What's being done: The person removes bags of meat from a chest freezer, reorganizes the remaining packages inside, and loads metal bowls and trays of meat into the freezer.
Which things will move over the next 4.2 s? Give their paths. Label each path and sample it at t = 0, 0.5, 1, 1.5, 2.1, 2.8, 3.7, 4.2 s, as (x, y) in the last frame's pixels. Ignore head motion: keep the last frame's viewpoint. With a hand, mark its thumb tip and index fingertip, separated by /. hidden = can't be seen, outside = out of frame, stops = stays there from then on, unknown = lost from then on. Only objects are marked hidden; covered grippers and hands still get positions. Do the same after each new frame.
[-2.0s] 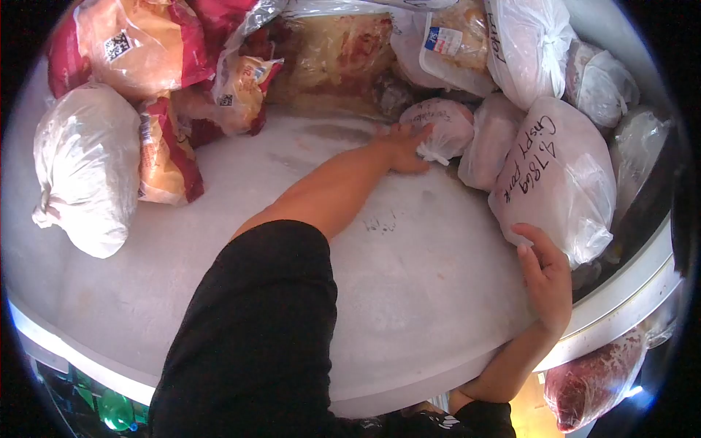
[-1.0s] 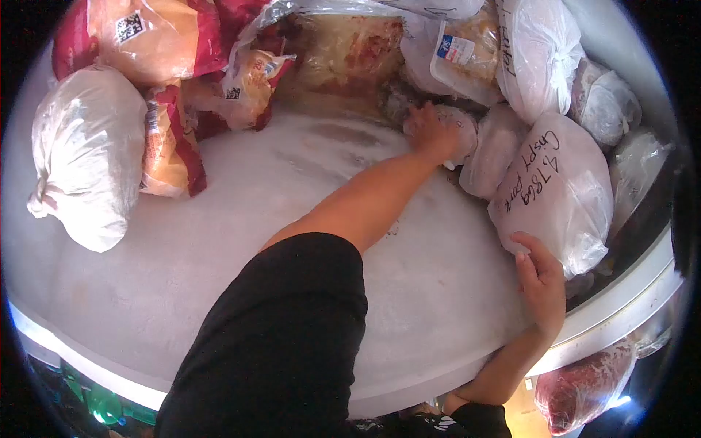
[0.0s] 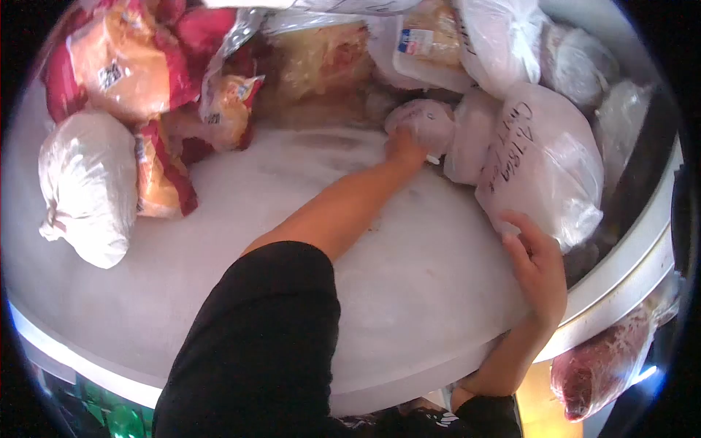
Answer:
left hand: (428, 144)/(408, 129) (419, 149)/(410, 142) (437, 154)/(433, 138) (454, 145)/(449, 127) (466, 123)/(459, 106) (498, 83)/(490, 70) (514, 56)/(505, 47) (403, 181)/(397, 165)
right hand: (508, 241)/(506, 219) (513, 258)/(514, 234) (503, 255)/(497, 234) (490, 244)/(489, 222) (488, 231)/(489, 205) (485, 206)/(489, 177) (498, 202)/(507, 166) (498, 302)/(522, 259)

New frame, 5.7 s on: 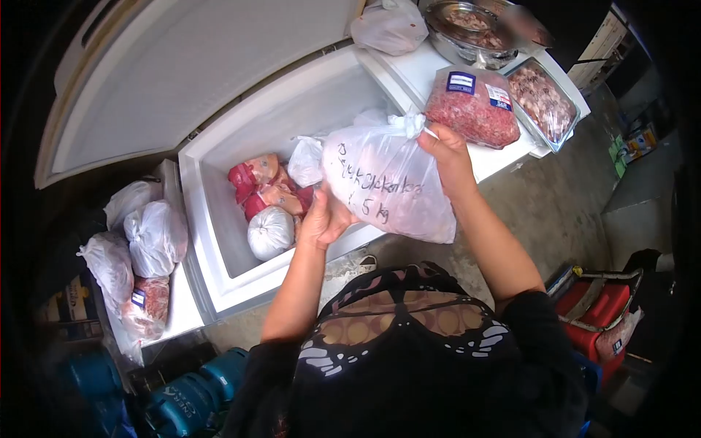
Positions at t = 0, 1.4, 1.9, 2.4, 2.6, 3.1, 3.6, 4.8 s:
white knotted bag labeled chicken legs 1.5 kg: (389, 183) (424, 198) (459, 211) (440, 192) (433, 195) (406, 204) (408, 207) (426, 212)
left hand: (317, 191)/(345, 166) (375, 186)/(370, 157) (427, 155)/(415, 160) (403, 126)/(396, 128) (399, 139)/(400, 146) (372, 156)/(373, 164) (372, 168)/(373, 175) (416, 209)/(419, 196)
right hand: (416, 136)/(414, 141) (427, 169)/(430, 174) (473, 182)/(469, 178) (471, 227)/(481, 190) (470, 220)/(473, 197) (457, 212)/(455, 198) (447, 211)/(449, 201) (467, 188)/(466, 195)

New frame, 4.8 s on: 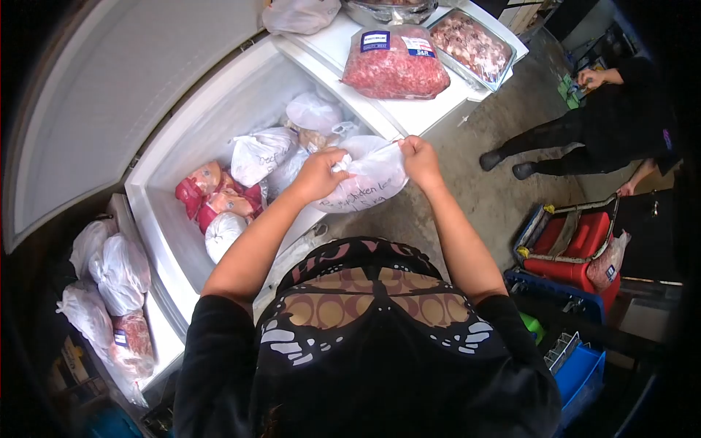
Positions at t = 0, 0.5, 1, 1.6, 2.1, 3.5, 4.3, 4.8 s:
white knotted bag labeled chicken legs 1.5 kg: (363, 176) (358, 173) (361, 173) (363, 170) (365, 173) (359, 172) (363, 168) (394, 188)
left hand: (350, 175)/(350, 162) (350, 143)/(353, 138) (363, 152)/(356, 144) (370, 145)/(353, 142) (381, 144)/(361, 140) (349, 150)/(359, 135) (362, 138)/(361, 132) (405, 166)/(400, 164)
right hand: (401, 142)/(402, 150) (398, 154)/(400, 153) (409, 149)/(411, 152) (408, 147)/(409, 151) (394, 173)/(402, 158) (411, 156)/(409, 163) (413, 152)/(409, 158) (439, 173)/(441, 168)

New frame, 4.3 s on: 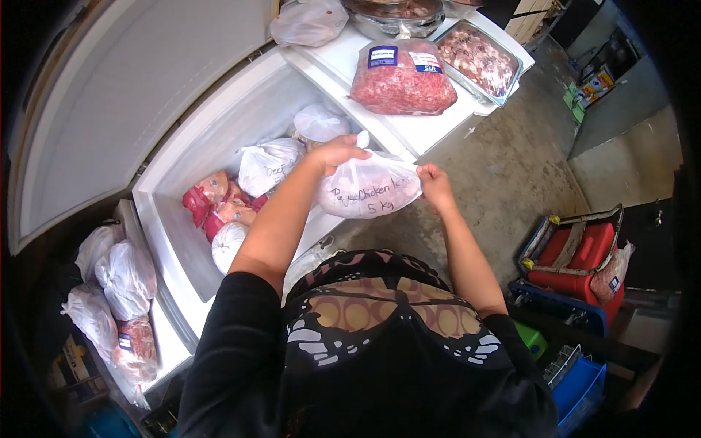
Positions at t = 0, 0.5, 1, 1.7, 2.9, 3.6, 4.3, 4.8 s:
white knotted bag labeled chicken legs 1.5 kg: (369, 185) (400, 205) (516, 297) (528, 346) (521, 417) (509, 428) (511, 422) (512, 428)
left hand: (369, 155)/(368, 149) (411, 184)/(406, 182) (529, 250)/(530, 256) (478, 364)/(513, 309) (474, 422)/(526, 382) (462, 427)/(518, 388) (464, 426)/(516, 386) (502, 416)/(523, 392)
right hand: (419, 168)/(415, 174) (444, 190)/(447, 184) (486, 341)/(491, 289) (483, 383)/(509, 342) (456, 427)/(510, 412) outside/(504, 417) (459, 433)/(502, 415) outside/(504, 421)

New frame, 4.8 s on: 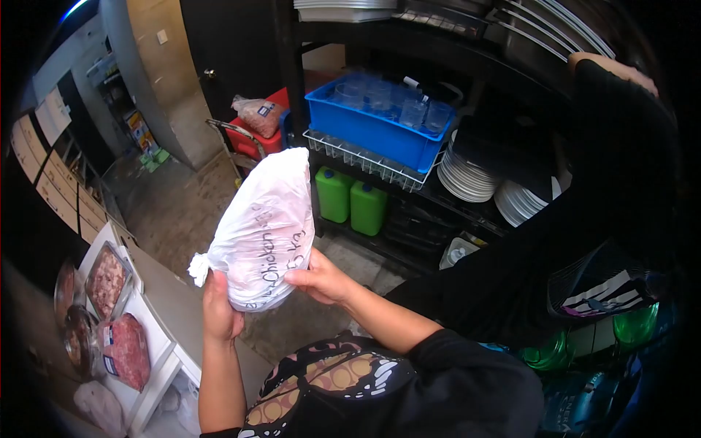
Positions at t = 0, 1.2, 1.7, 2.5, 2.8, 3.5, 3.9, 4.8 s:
white knotted bag labeled chicken legs 1.5 kg: (265, 232) (292, 253) (287, 288) (278, 323) (280, 329) (282, 325) (257, 310) (226, 356)
left hand: (224, 273)/(230, 246) (270, 241)/(265, 241) (271, 276)/(271, 280) (268, 314)/(268, 304) (267, 319)/(262, 298) (201, 343)/(190, 329) (208, 382)/(204, 377) (207, 378)/(204, 374)
right hand: (286, 276)/(275, 239) (317, 255)/(294, 262) (353, 267)/(349, 263) (288, 318)/(274, 295) (277, 325)/(270, 312) (269, 319)/(268, 313) (252, 283)/(250, 282) (226, 335)/(231, 335)

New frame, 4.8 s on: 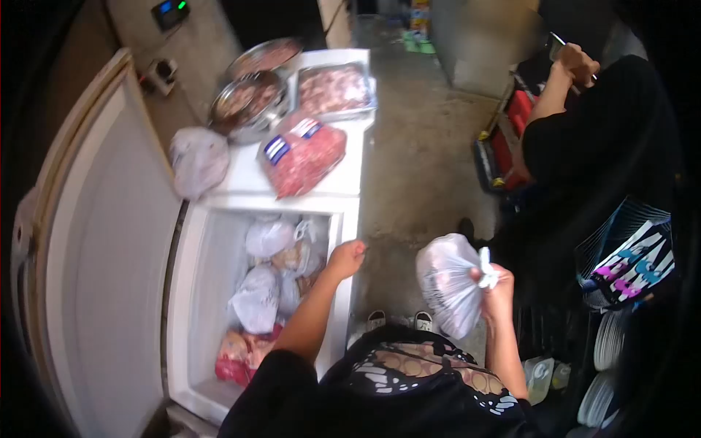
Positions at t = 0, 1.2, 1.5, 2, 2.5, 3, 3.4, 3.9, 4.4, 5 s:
white knotted bag labeled chicken legs 1.5 kg: (451, 285) (579, 258) (569, 209) (570, 109) (588, 114) (580, 139) (585, 135) (585, 135) hidden hidden
clear bag of pale meat with blue label and red tie: (552, 115) (552, 115) (552, 115) (552, 115) (552, 115) (552, 115) (552, 115) (553, 121) (556, 86) (469, 90)
left hand: (360, 256)/(361, 249) (377, 242)/(377, 234) (422, 228)/(424, 224) (431, 133)/(434, 130) (419, 174)/(418, 175) (452, 116)/(449, 117) (488, 98)/(486, 98) (482, 138)/(475, 142) (474, 176)/(469, 179) (475, 340)/(472, 344)
right hand: (473, 272)/(477, 277) (585, 246)/(586, 249) (574, 200)/(575, 202) (582, 106)/(583, 107) (599, 107)/(600, 111) (587, 136)/(588, 139) (558, 98)/(560, 94) (552, 103)/(550, 103) (549, 88)/(547, 86) (480, 37)/(470, 33)

